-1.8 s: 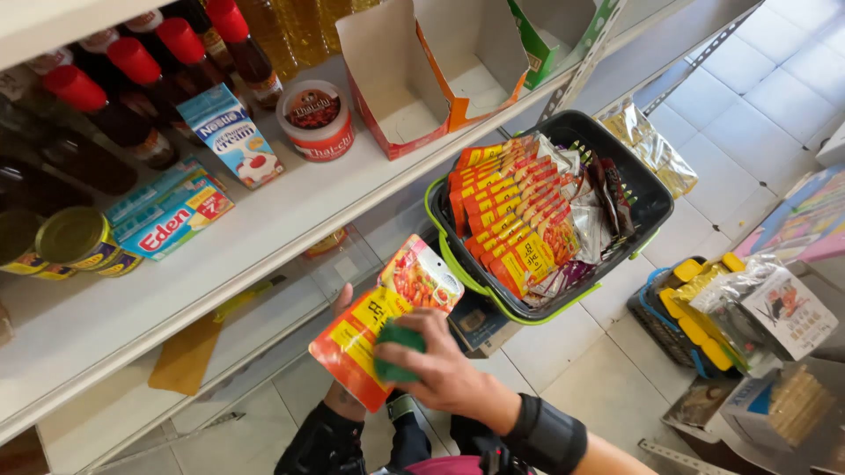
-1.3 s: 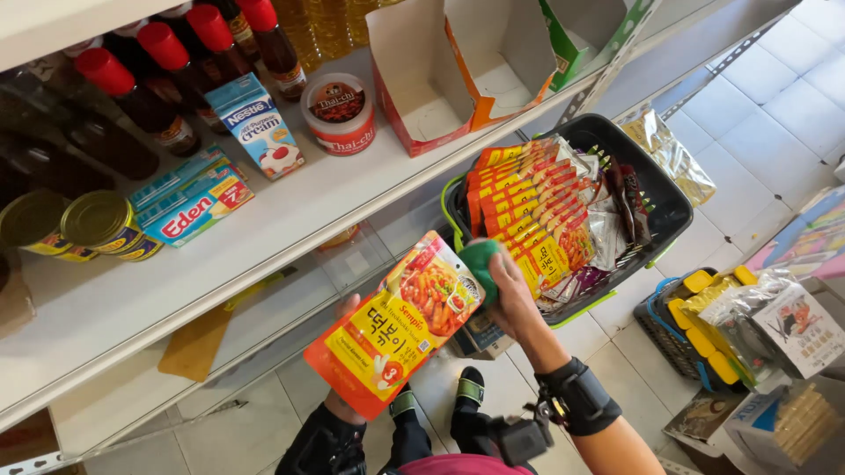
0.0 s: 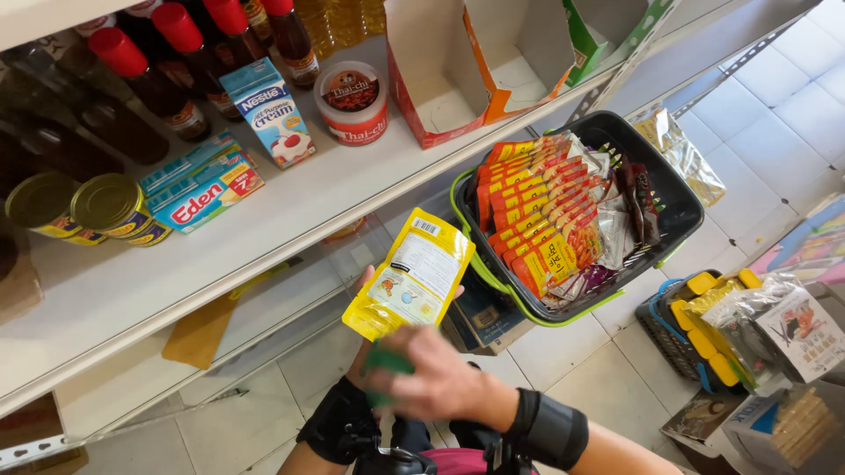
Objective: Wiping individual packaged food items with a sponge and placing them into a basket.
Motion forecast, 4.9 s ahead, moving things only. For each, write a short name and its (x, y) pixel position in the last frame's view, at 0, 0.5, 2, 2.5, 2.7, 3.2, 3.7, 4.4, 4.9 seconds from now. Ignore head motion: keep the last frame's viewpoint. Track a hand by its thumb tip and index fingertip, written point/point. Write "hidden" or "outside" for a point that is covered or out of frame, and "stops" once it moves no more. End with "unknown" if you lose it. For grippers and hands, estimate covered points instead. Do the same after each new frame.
green sponge: (385, 371) (422, 315) (470, 246) (460, 308) (445, 321) (407, 264) (421, 263) (566, 339) (635, 249)
orange and yellow sauce pouch: (411, 277) (424, 287) (406, 320) (400, 303) (393, 316) (372, 297) (351, 246) (338, 238) (348, 227)
orange and yellow sauce pouch: (554, 260) (554, 260) (554, 260) (554, 260) (554, 260) (554, 260) (554, 260) (554, 260) (570, 248)
left hand: (368, 263)/(432, 255) (392, 261)/(441, 252) (389, 331)/(453, 319) (364, 279)/(403, 256) (361, 288)/(389, 260) (343, 310)/(345, 283) (327, 257)/(333, 246) (315, 242)/(312, 238) (535, 278)/(534, 263)
right hand: (387, 393)/(378, 367) (414, 334)/(420, 296) (458, 257)/(470, 231) (459, 324)/(450, 275) (438, 338)/(428, 294) (390, 288)/(388, 263) (410, 265)/(413, 247) (552, 334)/(549, 319) (616, 246)/(625, 229)

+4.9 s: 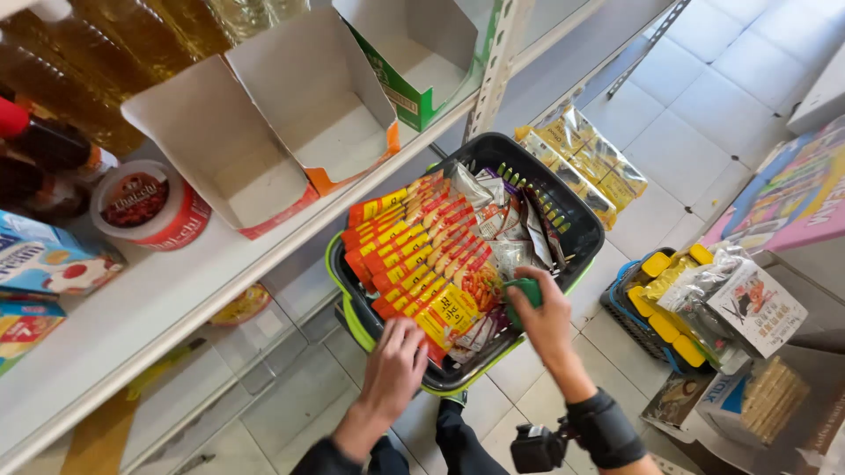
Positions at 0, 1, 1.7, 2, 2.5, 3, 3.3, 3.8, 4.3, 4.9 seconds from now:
green sponge: (523, 298) (417, 339) (222, 420) outside (233, 435) (313, 382) outside outside (251, 407) (330, 385)
orange and yellow sauce pouch: (452, 310) (319, 409) (249, 468) (283, 423) (261, 452) (272, 442) (283, 406) (290, 410) (270, 437) outside
left hand: (421, 349)/(415, 334) (262, 364)/(335, 341) (208, 406)/(263, 396) (238, 390)/(281, 392) (212, 416)/(295, 394) (234, 403)/(292, 391) (236, 397)/(299, 385) (225, 409)/(289, 380) (219, 404)/(260, 368) (223, 432)/(248, 377)
right hand: (503, 298)/(511, 277) (408, 324)/(405, 313) (213, 440)/(192, 425) outside (240, 461)/(216, 436) (300, 411)/(293, 385) outside outside (233, 430)/(228, 402) (322, 387)/(330, 358)

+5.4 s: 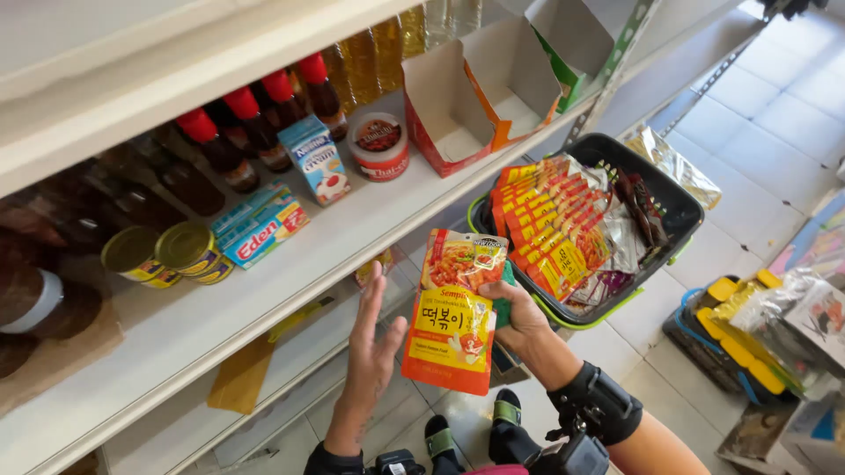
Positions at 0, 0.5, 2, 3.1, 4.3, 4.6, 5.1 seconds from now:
green sponge: (503, 296) (399, 375) (502, 289) (494, 321) (403, 312) (390, 305) (372, 310)
orange and yellow sauce pouch: (454, 311) (415, 322) (500, 316) (475, 306) (399, 260) stops
left hand: (404, 319)/(389, 275) (369, 310)/(419, 285) (446, 305)/(485, 295) (452, 305)/(445, 292) (372, 283)/(383, 267) (366, 284)/(370, 270) (345, 284)/(339, 273)
right hand: (478, 292)/(462, 269) (408, 388)/(391, 372) (495, 297)/(502, 271) (479, 320)/(466, 307) (398, 285)/(397, 275) (390, 274)/(397, 260) (372, 284)/(384, 270)

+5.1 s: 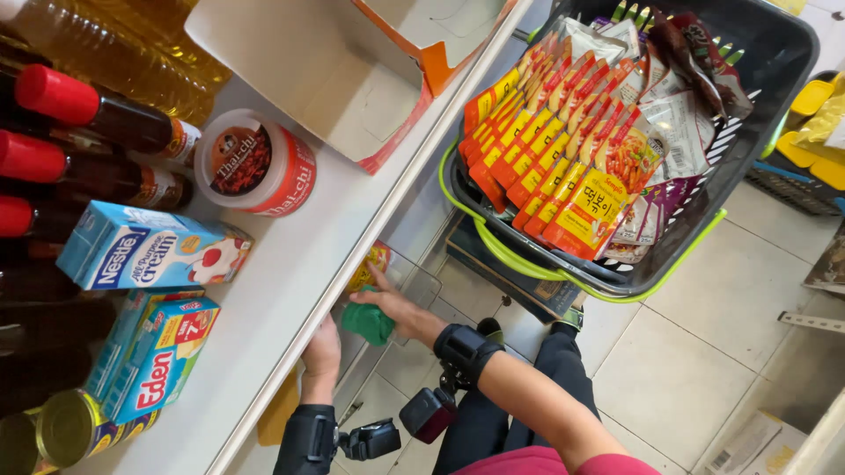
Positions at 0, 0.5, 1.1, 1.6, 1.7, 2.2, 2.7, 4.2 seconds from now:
green sponge: (367, 322) (467, 342) (546, 301) (640, 253) (616, 308) (610, 267) (615, 246) (573, 291)
orange and yellow sauce pouch: (598, 201) (598, 201) (580, 211) (655, 213) (607, 251) (584, 260) (542, 330) (496, 302)
left hand: (326, 303)/(314, 292) (336, 293)/(320, 285) (463, 274)/(458, 287) (550, 257)/(551, 231) (543, 243)/(568, 216) (504, 252)/(587, 233) (493, 292)/(575, 291) (446, 307)/(488, 260)
right hand: (354, 299)/(368, 264) (444, 331)/(436, 316) (573, 241)/(546, 206) (643, 280)/(630, 245) (620, 317)/(596, 282) (586, 300)/(595, 273) (561, 279)/(585, 251) (544, 310)/(556, 286)

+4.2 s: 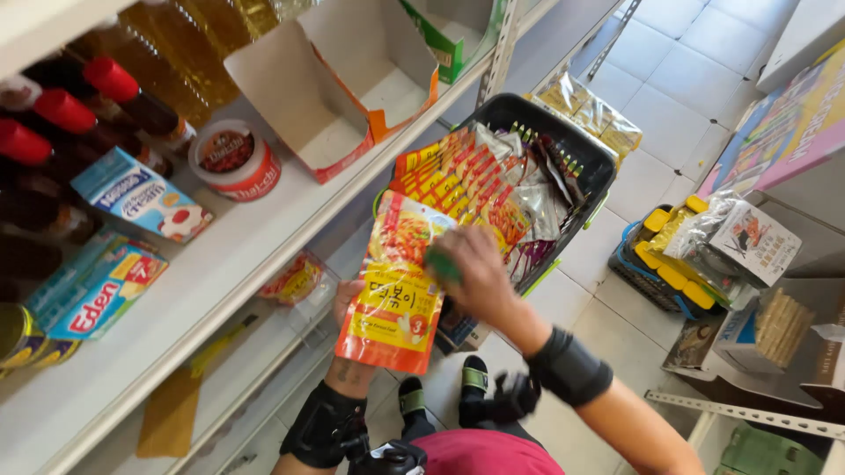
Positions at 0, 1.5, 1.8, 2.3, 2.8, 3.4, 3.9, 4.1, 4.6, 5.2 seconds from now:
green sponge: (444, 264) (386, 348) (486, 227) (478, 279) (398, 314) (397, 322) (434, 233) (393, 320) (362, 381) (371, 313)
orange and yellow sauce pouch: (397, 285) (431, 290) (418, 314) (436, 252) (395, 249) (400, 261) (401, 286) (394, 291) (409, 285) (394, 335)
left hand: (357, 282)/(396, 253) (371, 275)/(433, 289) (386, 312)/(428, 285) (395, 272)/(365, 220) (332, 262)/(406, 241) (347, 273)/(401, 251) (353, 285)/(408, 268) (343, 275)/(395, 255) (375, 271)/(429, 261) (356, 281)/(419, 272)
right hand: (425, 279)/(431, 257) (393, 333)/(388, 318) (464, 226)/(472, 210) (441, 290)/(434, 255) (394, 332)/(385, 310) (396, 342)/(385, 320) (417, 240)/(424, 221) (390, 339)/(382, 317) (379, 388)/(348, 370) (378, 333)/(361, 309)

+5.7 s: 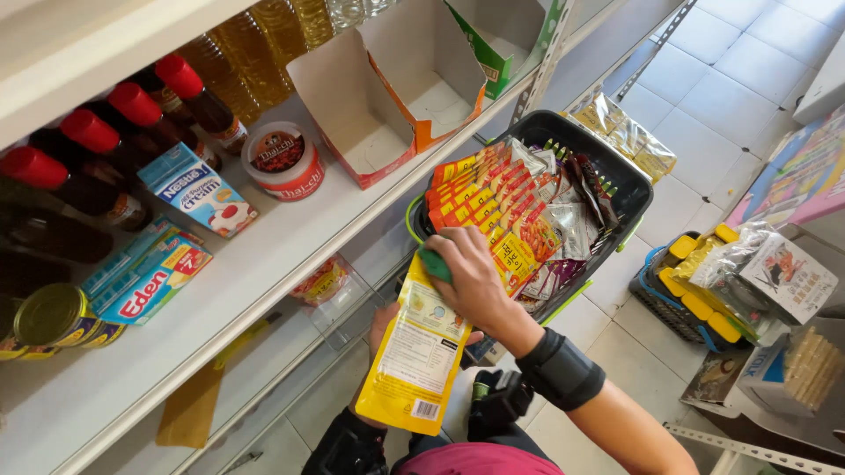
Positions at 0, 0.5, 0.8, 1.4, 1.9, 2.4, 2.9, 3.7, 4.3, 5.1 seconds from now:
green sponge: (434, 263) (457, 280) (447, 271) (464, 265) (465, 266) (402, 332) (403, 385) (356, 267) (343, 289) (448, 328)
orange and yellow sauce pouch: (420, 344) (412, 331) (413, 337) (391, 349) (387, 367) (362, 358) (374, 388) (320, 290) (314, 297) (320, 278)
left hand: (387, 293)/(438, 282) (386, 294)/(432, 279) (389, 302)/(444, 289) (363, 309)/(425, 300) (355, 316)/(402, 306) (335, 325)/(382, 309) (380, 340)/(385, 314) (294, 316)/(295, 305) (298, 299)/(296, 292) (378, 299)/(373, 308)
right hand: (429, 271)/(428, 246) (448, 296)/(449, 277) (438, 278)/(441, 261) (446, 267)/(457, 249) (453, 274)/(457, 256) (408, 344)/(399, 328) (374, 389)/(382, 361) (356, 286)/(346, 269) (333, 273)/(347, 256) (430, 314)/(435, 304)

